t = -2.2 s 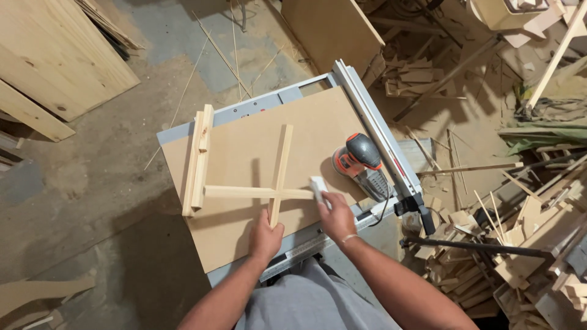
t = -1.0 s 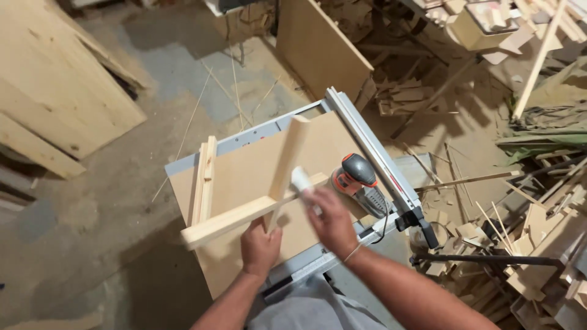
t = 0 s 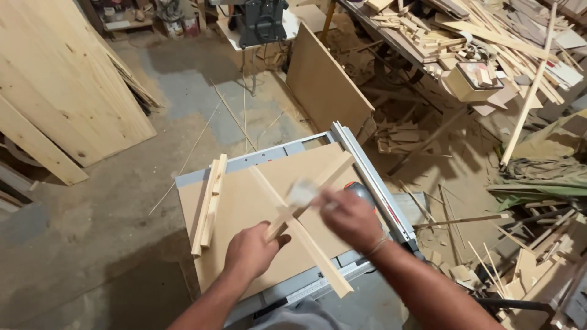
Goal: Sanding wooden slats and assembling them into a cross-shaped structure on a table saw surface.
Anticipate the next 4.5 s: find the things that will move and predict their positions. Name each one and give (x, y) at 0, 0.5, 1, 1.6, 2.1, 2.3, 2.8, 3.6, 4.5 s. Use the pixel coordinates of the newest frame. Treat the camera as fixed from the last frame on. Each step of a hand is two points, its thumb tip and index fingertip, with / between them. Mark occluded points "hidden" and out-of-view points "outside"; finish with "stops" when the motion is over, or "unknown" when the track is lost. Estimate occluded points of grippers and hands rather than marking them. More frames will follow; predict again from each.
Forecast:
wooden cross of two slats: (287, 215) (289, 212) (283, 194) (291, 210) (292, 218) (293, 218) (289, 228) (278, 215) (280, 217)
white sanding block: (307, 195) (305, 199) (382, 120) (304, 190) (351, 152) (305, 200) (362, 148) (302, 220) (287, 203)
left hand: (287, 236)/(270, 242) (287, 231)/(270, 236) (282, 212)/(263, 217) (288, 234)/(274, 230) (289, 238)/(274, 234) (290, 239)/(276, 234) (288, 252)/(274, 247) (274, 222)/(264, 224) (266, 219)/(269, 218)
right hand: (326, 206)/(315, 199) (329, 204)/(323, 194) (380, 148)/(386, 136) (321, 206)/(309, 191) (351, 177)/(346, 163) (321, 215)/(313, 200) (364, 176)/(358, 160) (308, 222)/(302, 222) (308, 217)/(296, 207)

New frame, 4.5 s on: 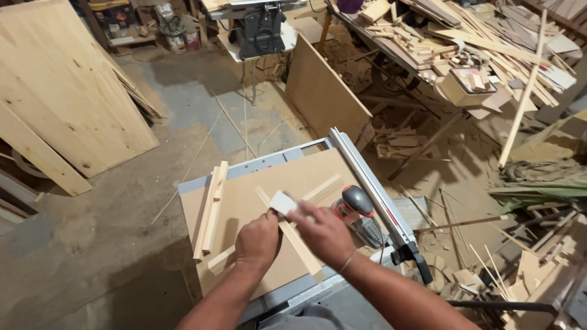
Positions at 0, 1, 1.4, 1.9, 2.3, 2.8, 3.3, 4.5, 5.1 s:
wooden cross of two slats: (282, 221) (287, 213) (253, 223) (273, 213) (291, 212) (298, 224) (302, 222) (300, 230) (310, 224)
white sanding block: (288, 206) (326, 179) (386, 168) (378, 179) (303, 201) (347, 173) (311, 205) (314, 181) (308, 200)
left hand: (267, 223)/(271, 222) (270, 216)/(277, 215) (266, 228)/(254, 224) (274, 234)/(269, 232) (283, 236)/(281, 225) (288, 245)/(284, 232) (294, 244)/(289, 232) (284, 232)/(282, 222) (299, 229)/(283, 216)
right hand: (308, 220)/(296, 210) (336, 201)/(328, 189) (383, 183)/(385, 172) (377, 194)/(381, 178) (320, 218)/(308, 206) (345, 191)/(342, 200) (335, 217)/(322, 209) (329, 199)/(317, 191) (331, 219)/(315, 207)

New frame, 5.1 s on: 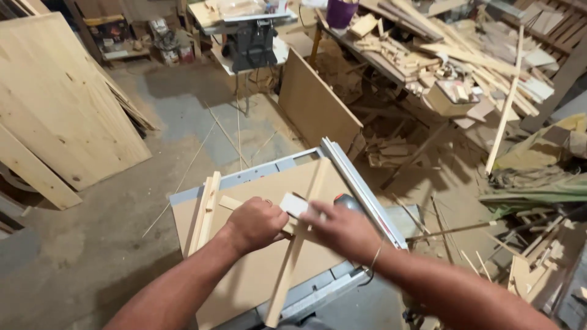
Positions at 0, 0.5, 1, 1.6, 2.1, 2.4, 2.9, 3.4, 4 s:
wooden cross of two slats: (300, 231) (295, 244) (292, 257) (279, 241) (271, 235) (269, 230) (279, 244) (283, 254) (279, 254)
white sanding block: (297, 207) (303, 213) (330, 190) (316, 205) (292, 212) (318, 191) (276, 227) (320, 175) (283, 242)
left hand: (289, 237)/(274, 225) (286, 249)/(273, 247) (290, 265)/(277, 268) (276, 244)/(287, 264) (266, 239)/(280, 258) (263, 243)/(268, 267) (274, 248)/(278, 273) (281, 264)/(281, 284) (285, 285)/(284, 280)
right hand: (321, 226)/(304, 214) (323, 236)/(314, 218) (337, 210)/(331, 197) (314, 226)/(313, 210) (299, 233)/(295, 215) (323, 222)/(321, 208) (283, 230)/(292, 232) (328, 191)/(323, 198) (304, 250)/(293, 247)

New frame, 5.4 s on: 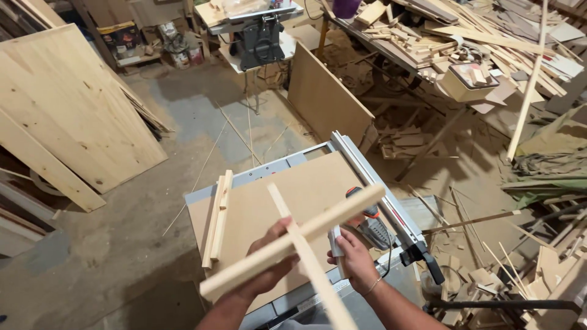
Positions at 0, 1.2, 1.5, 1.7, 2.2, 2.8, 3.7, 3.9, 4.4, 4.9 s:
wooden cross of two slats: (297, 238) (282, 241) (280, 232) (283, 230) (275, 226) (258, 224) (211, 275) (207, 282) (201, 280) (208, 268)
white sanding block: (338, 248) (330, 203) (308, 195) (309, 189) (291, 203) (334, 183) (292, 200) (286, 202) (319, 201) (312, 208)
left hand: (293, 257)/(290, 219) (291, 251)/(286, 236) (288, 241)/(280, 234) (291, 238)/(282, 232) (284, 233)/(275, 226) (249, 215)/(262, 225) (204, 266)/(219, 270) (205, 275)/(215, 282) (202, 276)/(211, 283) (209, 272)/(222, 269)
right hand: (338, 237)/(334, 231) (332, 218)/(330, 204) (314, 221)/(312, 204) (314, 215)/(310, 199) (302, 219)/(297, 204) (332, 203)/(330, 188) (309, 218)/(317, 220) (297, 205)/(290, 193) (316, 206)/(323, 222) (301, 224)/(319, 207)

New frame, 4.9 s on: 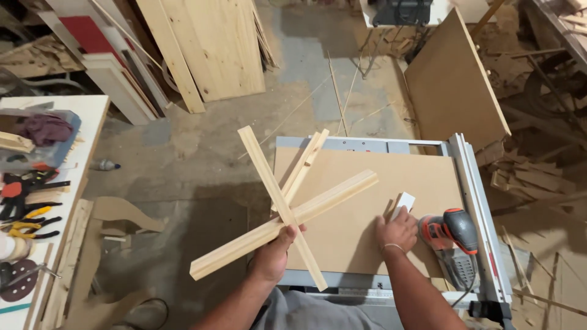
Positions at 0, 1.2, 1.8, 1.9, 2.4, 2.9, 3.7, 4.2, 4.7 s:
wooden cross of two slats: (290, 221) (359, 197) (323, 207) (315, 202) (327, 196) (342, 188) (361, 205) (366, 204) (352, 214)
white sanding block: (402, 207) (398, 223) (398, 223) (402, 215) (395, 202) (432, 197) (386, 180) (371, 196) (453, 175)
left hand: (290, 226)/(300, 227) (311, 284)/(323, 269) (302, 218)/(299, 207) (306, 219)/(293, 214) (313, 218)/(312, 196) (325, 214)/(326, 190) (344, 221)/(350, 214) (348, 221)/(356, 219) (340, 234)/(339, 221)
right hand: (379, 216)/(406, 208) (412, 237)/(412, 236) (405, 197)/(399, 197) (404, 199)/(406, 205) (387, 210)/(393, 204) (426, 203)/(433, 187) (416, 198)/(403, 190) (409, 206)/(395, 193) (450, 198)/(456, 181)

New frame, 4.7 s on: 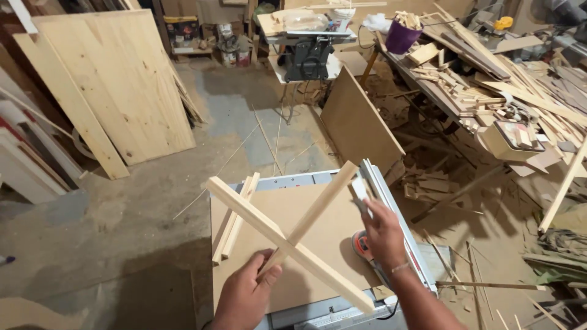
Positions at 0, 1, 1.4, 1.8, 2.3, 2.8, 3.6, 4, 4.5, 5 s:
wooden cross of two slats: (286, 247) (289, 234) (279, 245) (294, 253) (294, 258) (297, 255) (269, 239) (298, 242) (299, 236) (293, 230)
white sanding block: (361, 195) (371, 245) (374, 221) (308, 235) (325, 229) (318, 242) (373, 235) (310, 238) (322, 233) (357, 221)
left hand: (278, 267)/(277, 256) (273, 260)/(285, 253) (278, 262)/(285, 268) (295, 271)/(293, 274) (296, 276)/(289, 252) (300, 275)/(292, 255) (265, 257)/(280, 256) (293, 251)/(303, 260) (293, 245)/(304, 254) (289, 248)/(305, 253)
right hand: (364, 215)/(365, 200) (375, 244)/(374, 231) (371, 234)/(375, 218) (314, 250)/(314, 233) (323, 245)/(321, 234) (320, 251)/(321, 241) (366, 251)/(371, 241) (318, 250)/(314, 242) (332, 244)/(327, 236) (359, 239)/(366, 243)

